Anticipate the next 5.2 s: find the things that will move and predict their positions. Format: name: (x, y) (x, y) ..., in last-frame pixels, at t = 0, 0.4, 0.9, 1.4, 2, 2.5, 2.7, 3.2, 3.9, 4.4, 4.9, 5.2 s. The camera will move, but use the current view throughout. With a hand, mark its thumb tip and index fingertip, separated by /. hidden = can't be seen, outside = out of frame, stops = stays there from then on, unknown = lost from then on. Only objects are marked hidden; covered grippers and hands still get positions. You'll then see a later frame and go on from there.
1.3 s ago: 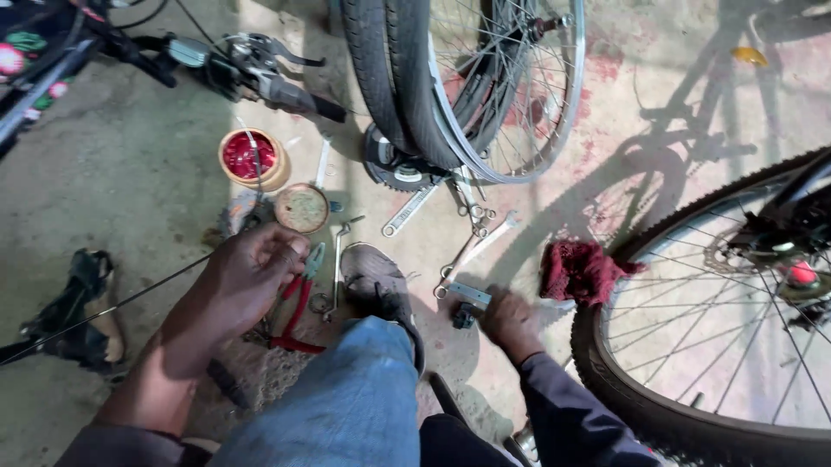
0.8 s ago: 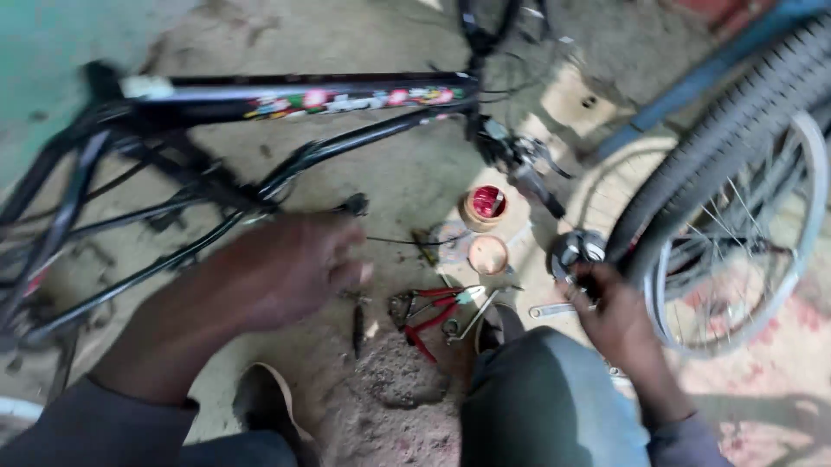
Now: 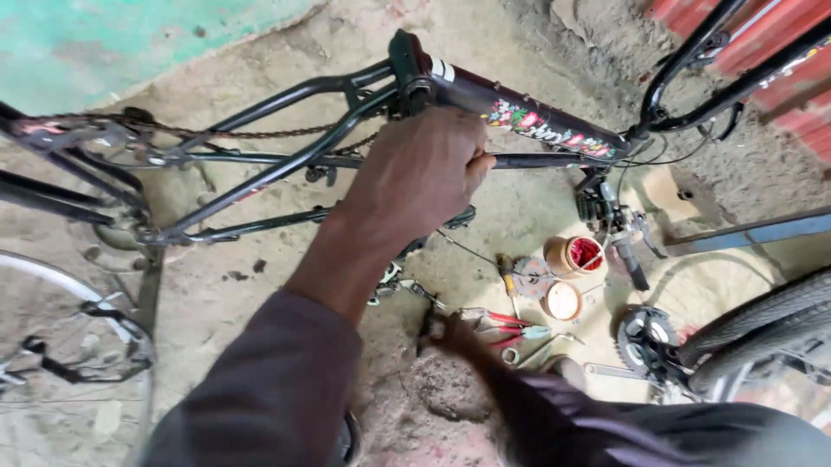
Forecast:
black-handled metal tool with socket head: (426, 327) (445, 312) (533, 188) (465, 197) (608, 193) (803, 310) (751, 322) (759, 313) hidden outside outside outside
red-handled cutters: (483, 320) (483, 320) (498, 323) (475, 284) (607, 182) (770, 293) (729, 289) (741, 263) outside outside (488, 138) (726, 210)
silver spoked wheel without tire: (773, 376) (773, 376) (773, 376) (773, 376) (773, 376) (773, 376) (814, 361) outside hidden hidden hidden outside
left hand: (482, 157)/(465, 156) (496, 217)/(472, 225) (545, 196)/(527, 202) (515, 151)/(502, 170) (642, 111)/(618, 143) outside (793, 304)/(782, 323) (807, 307)/(788, 311) outside outside outside (816, 134)/outside
right hand: (427, 338)/(427, 316) (452, 322)/(453, 322) (502, 322)/(509, 324) (491, 295)/(466, 300) (730, 231)/(718, 203) (756, 338)/(740, 359) (763, 337)/(759, 378) outside outside outside outside outside

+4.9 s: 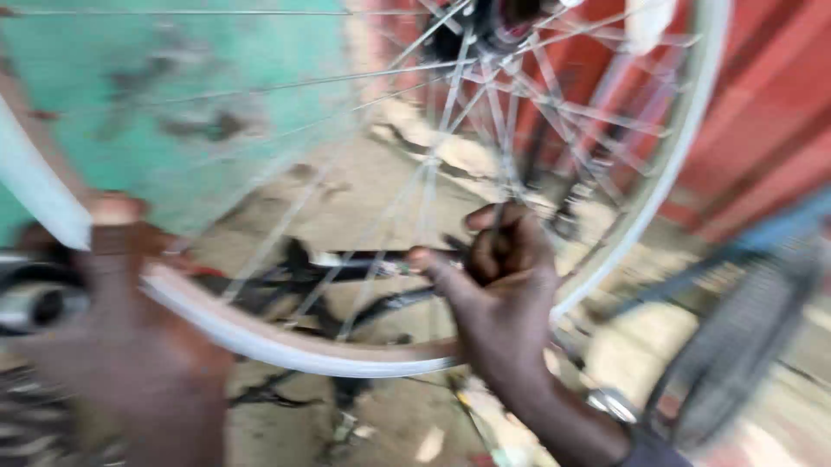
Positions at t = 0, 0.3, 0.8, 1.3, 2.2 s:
black-handled metal tool with socket head: (39, 296) (458, 305) (814, 347) (711, 366) (457, 305)
red-handled cutters: (325, 301) (547, 306) outside (734, 334) (495, 289)
silver spoked wheel without tire: (480, 26) outside outside outside outside
left hand: (120, 156)/(117, 160) (515, 275)/(500, 241) outside/(825, 371) (743, 394)/(702, 385) (477, 332)/(467, 338)
right hand: (440, 205)/(486, 179) (689, 395)/(717, 382) (793, 403)/(776, 418) (812, 342)/(780, 369) (553, 310)/(539, 284)

